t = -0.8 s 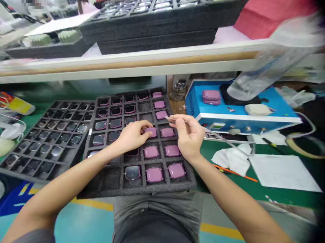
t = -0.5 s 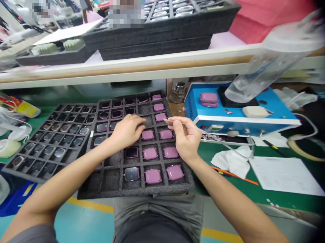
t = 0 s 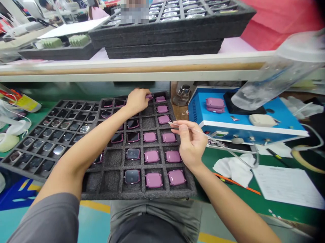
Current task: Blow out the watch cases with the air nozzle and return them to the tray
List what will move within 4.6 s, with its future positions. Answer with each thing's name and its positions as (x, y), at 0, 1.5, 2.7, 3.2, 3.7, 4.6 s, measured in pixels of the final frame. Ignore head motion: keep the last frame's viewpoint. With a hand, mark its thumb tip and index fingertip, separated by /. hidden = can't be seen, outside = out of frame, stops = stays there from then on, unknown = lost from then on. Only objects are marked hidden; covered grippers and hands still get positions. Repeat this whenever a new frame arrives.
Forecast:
purple watch case: (148, 97) (160, 125) (154, 133) (161, 124) stops
left hand: (148, 101)/(150, 97) (166, 132)/(163, 122) (164, 139)/(163, 128) (165, 131)/(162, 122) stops
right hand: (181, 125)/(176, 124) (175, 129)/(170, 126) unknown

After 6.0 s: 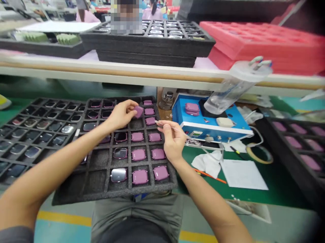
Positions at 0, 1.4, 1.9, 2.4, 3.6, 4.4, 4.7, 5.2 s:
purple watch case: (119, 175) (150, 124) stops
left hand: (141, 116)/(143, 110) (150, 125)/(151, 119) (154, 128)/(153, 120) stops

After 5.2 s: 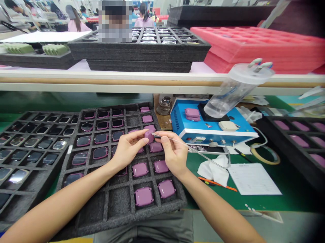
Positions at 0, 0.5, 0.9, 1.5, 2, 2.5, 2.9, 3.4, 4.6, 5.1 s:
purple watch case: (149, 136) (149, 136) (149, 136) (148, 136) (136, 123) (133, 121) stops
purple watch case: (121, 171) (121, 171) (121, 171) (121, 171) (121, 171) (121, 174) (146, 137) stops
left hand: (152, 139)/(150, 130) (151, 139)/(150, 130) (152, 139)/(150, 130) (151, 140)/(151, 130) (133, 119)/(139, 118) (119, 178)/(126, 177) (149, 141)/(147, 134) (151, 143)/(149, 134) stops

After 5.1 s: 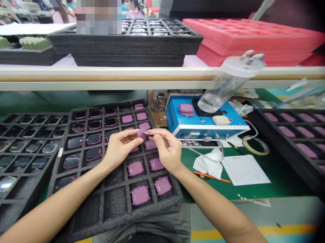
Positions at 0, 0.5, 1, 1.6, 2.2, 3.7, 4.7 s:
air nozzle with clear hose: (149, 134) (149, 133) (148, 134) (147, 137) (148, 136) (150, 135) (149, 140)
purple watch case: (142, 135) (141, 135) (141, 136) (140, 138) (141, 137) (134, 126) (125, 109)
left hand: (146, 140)/(142, 131) (145, 141)/(142, 132) (144, 142)/(142, 133) (143, 142)/(142, 135) (144, 142)/(143, 135) (131, 126)/(134, 118) (115, 149)/(120, 148)

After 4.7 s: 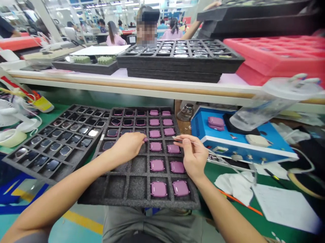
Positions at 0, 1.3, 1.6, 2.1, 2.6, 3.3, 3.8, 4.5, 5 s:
purple watch case: (142, 140) (171, 136) stops
left hand: (145, 140)/(148, 142) (173, 138)/(171, 132) (173, 138)/(171, 133) (173, 138)/(172, 133) (174, 137)/(170, 131) stops

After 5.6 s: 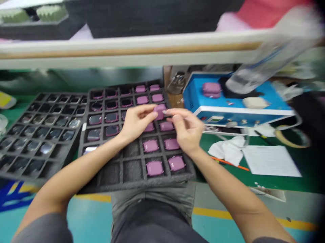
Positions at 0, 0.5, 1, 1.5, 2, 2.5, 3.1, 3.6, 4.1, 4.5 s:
purple watch case: (159, 112) (135, 176) (132, 172) stops
purple watch case: (126, 114) (126, 114) (131, 112) (157, 116) (157, 117) (157, 117) stops
left hand: (160, 115)/(159, 108) (131, 176)/(142, 165) (134, 115)/(137, 112) (160, 118)/(155, 113) stops

